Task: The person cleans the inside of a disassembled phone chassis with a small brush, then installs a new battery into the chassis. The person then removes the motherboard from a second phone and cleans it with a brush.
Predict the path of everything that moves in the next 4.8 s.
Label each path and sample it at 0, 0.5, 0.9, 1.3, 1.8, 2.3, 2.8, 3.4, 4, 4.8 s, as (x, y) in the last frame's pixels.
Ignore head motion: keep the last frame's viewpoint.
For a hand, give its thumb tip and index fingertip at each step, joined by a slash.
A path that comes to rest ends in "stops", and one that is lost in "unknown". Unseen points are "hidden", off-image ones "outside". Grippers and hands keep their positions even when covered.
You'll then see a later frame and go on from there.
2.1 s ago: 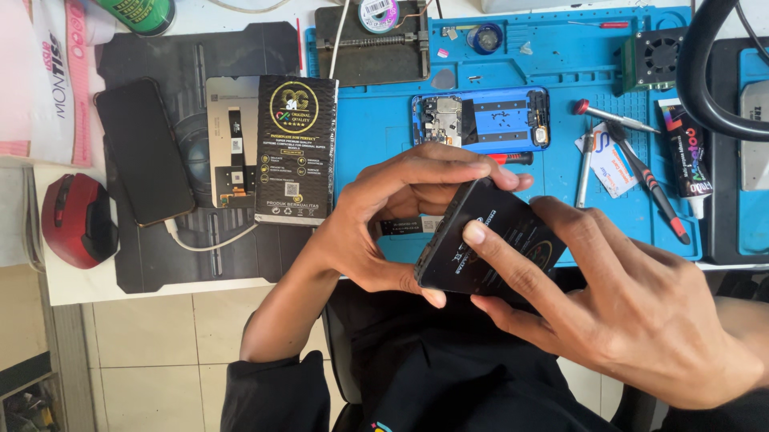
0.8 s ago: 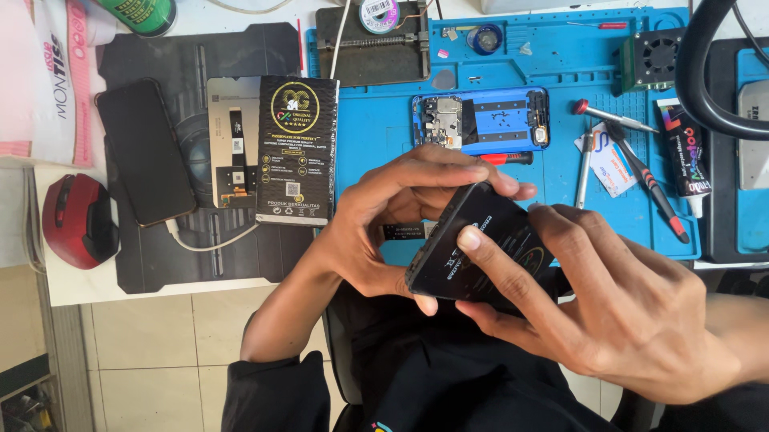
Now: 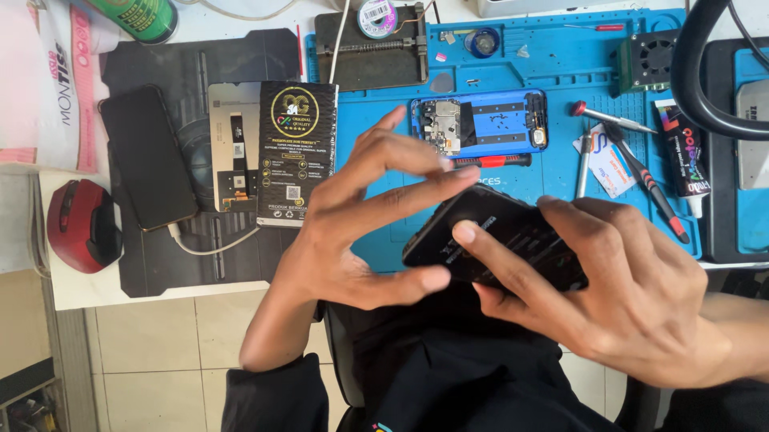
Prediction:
phone chassis with black OG screen film: (511, 242) (510, 234) (523, 218) (533, 189) (488, 97) (472, 80) (473, 67) (472, 86) (481, 77) (495, 141)
left hand: (445, 277)/(464, 181) (441, 238)/(452, 183) (442, 226)/(442, 179) (458, 219)/(453, 190) (426, 146)/(417, 150) (429, 155)/(418, 137) (474, 188)/(414, 117) (463, 183)/(414, 128) (443, 178)/(417, 109) (480, 220)/(459, 174)
right hand: (485, 282)/(466, 229) (484, 267)/(456, 227) (508, 257)/(538, 199) (528, 257)/(471, 244) (540, 172)/(744, 88) (476, 195)/(523, 148) (492, 185)/(534, 134) (488, 179)/(519, 136) (488, 178)/(510, 130) (500, 215)/(532, 172)

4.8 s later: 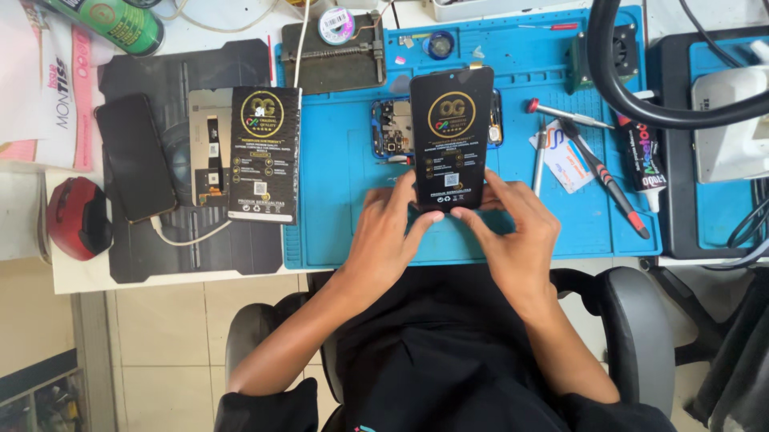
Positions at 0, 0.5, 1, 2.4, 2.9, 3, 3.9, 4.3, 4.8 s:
phone chassis with black OG screen film: (452, 139) (443, 150) (459, 165) (457, 182) (456, 185) (455, 185) (461, 183) (462, 178) (461, 176)
left hand: (441, 215)/(420, 171) (436, 218)/(416, 189) (438, 130)/(433, 110) (443, 190)/(440, 162) (448, 184)/(442, 157) (440, 185)/(441, 163) (429, 196)/(441, 142) (426, 217)/(441, 132) (432, 223)/(436, 127)
right hand: (460, 211)/(486, 168) (460, 214)/(476, 178) (463, 217)/(485, 186) (488, 169)/(506, 146) (483, 172)/(502, 146) (489, 173)/(503, 149) (482, 193)/(500, 138) (478, 213)/(500, 124) (474, 213)/(502, 118)

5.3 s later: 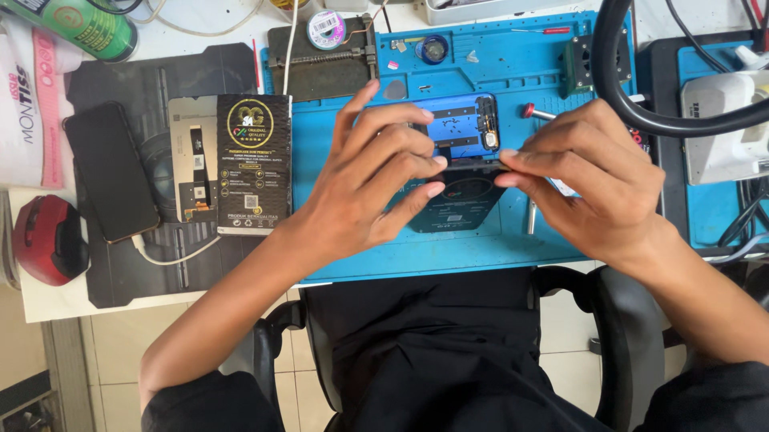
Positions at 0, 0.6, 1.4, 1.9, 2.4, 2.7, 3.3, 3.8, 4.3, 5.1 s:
phone chassis with black OG screen film: (460, 198) (460, 204) (452, 180) (460, 174) (464, 191) (462, 200) (460, 196) (511, 182) (570, 212) (446, 195)
left hand: (438, 188)/(433, 170) (461, 187)/(433, 184) (428, 210)/(428, 137) (426, 235)/(434, 121) (444, 165)/(433, 164) (438, 199)/(439, 180) (421, 237)/(437, 161) (455, 228)/(513, 178) (357, 204)/(380, 78) (415, 246)/(450, 174)
right hand: (495, 177)/(514, 152) (485, 179)/(513, 164) (478, 194)/(481, 123) (481, 227)/(507, 118) (523, 157)/(530, 149) (493, 197)/(517, 165) (467, 228)/(518, 158) (458, 242)/(571, 142) (564, 258)/(571, 137) (421, 265)/(588, 152)

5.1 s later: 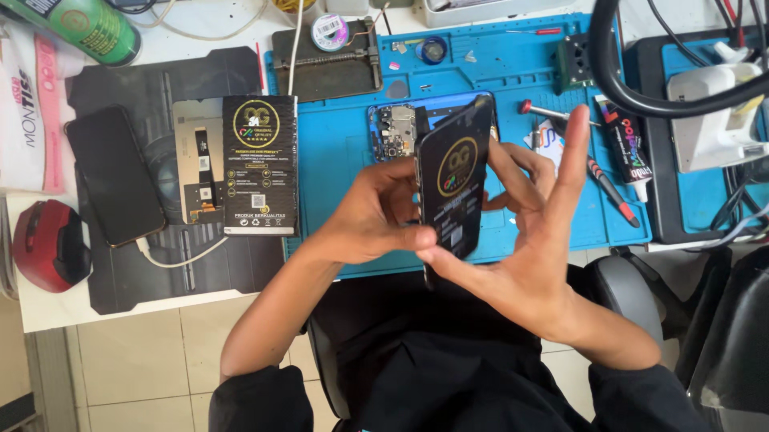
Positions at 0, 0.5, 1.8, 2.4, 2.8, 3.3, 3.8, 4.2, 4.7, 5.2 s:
phone chassis with black OG screen film: (454, 186) (439, 195) (462, 223) (464, 222) (471, 225) (468, 230) (479, 241) (469, 233) (473, 245) (471, 236)
left hand: (426, 236)/(454, 169) (386, 209)/(453, 172) (410, 218)/(482, 196) (421, 212)/(489, 198) (425, 219)/(492, 204) (427, 227)/(497, 204) (437, 242)/(499, 232) (425, 234)/(491, 223) (427, 247)/(494, 236) (423, 232)/(491, 223)
right hand: (432, 256)/(590, 138) (444, 232)/(612, 90) (453, 216)/(553, 108) (466, 225)/(539, 154) (466, 202)/(585, 87) (472, 243)/(573, 148) (484, 246)/(601, 156) (455, 256)/(542, 194) (473, 222)/(585, 138) (466, 232)/(574, 161)

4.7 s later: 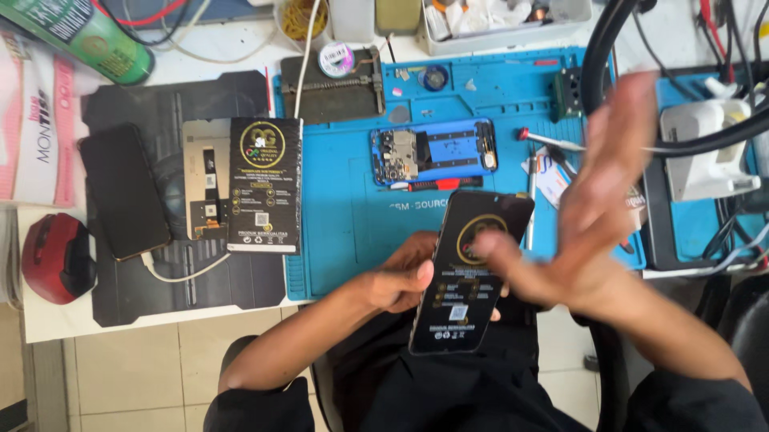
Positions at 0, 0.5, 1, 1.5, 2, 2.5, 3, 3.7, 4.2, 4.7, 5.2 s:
phone chassis with black OG screen film: (469, 271) (467, 262) (463, 257) (461, 250) (458, 242) (459, 244) (445, 218) (434, 189) (435, 181) (452, 183) (459, 196)
left hand: (424, 271)/(490, 260) (421, 257)/(487, 248) (418, 260)/(482, 242) (418, 253)/(483, 228) (415, 240)/(481, 224) (418, 237)/(483, 227) (393, 227)/(469, 206) (391, 196)/(415, 183) (410, 201)/(403, 181) (428, 205)/(413, 191) (430, 216)/(421, 200)
right hand: (470, 249)/(574, 181) (463, 258)/(565, 200) (462, 241)/(573, 151) (453, 256)/(540, 179) (452, 264)/(550, 200) (450, 258)/(523, 195) (486, 231)/(510, 180) (456, 226)/(477, 175) (468, 210)/(478, 177) (470, 199)/(479, 177) (469, 206)/(485, 189)

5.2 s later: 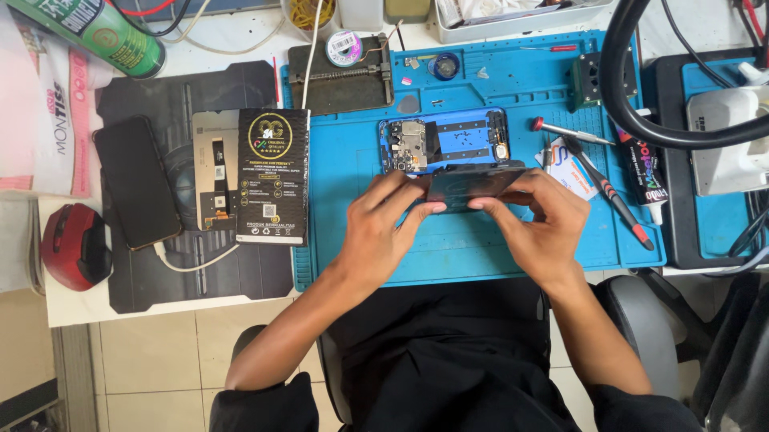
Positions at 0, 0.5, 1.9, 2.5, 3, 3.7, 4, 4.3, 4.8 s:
phone chassis with black OG screen film: (469, 188) (472, 184) (466, 183) (465, 165) (463, 161) (464, 162) (468, 160) (468, 162) (467, 186)
left hand: (439, 209)/(429, 192) (448, 190)/(432, 147) (439, 195)/(441, 148) (430, 212)/(451, 118) (426, 210)/(445, 113) (442, 220)/(449, 113) (449, 218)/(458, 111) (437, 207)/(454, 117) (446, 179)/(445, 162)
right hand: (479, 199)/(496, 182) (489, 191)/(504, 162) (504, 174)/(513, 146) (475, 205)/(508, 114) (472, 212)/(516, 104) (459, 210)/(519, 107) (455, 210)/(529, 109) (471, 205)/(521, 116) (505, 172)/(523, 162)

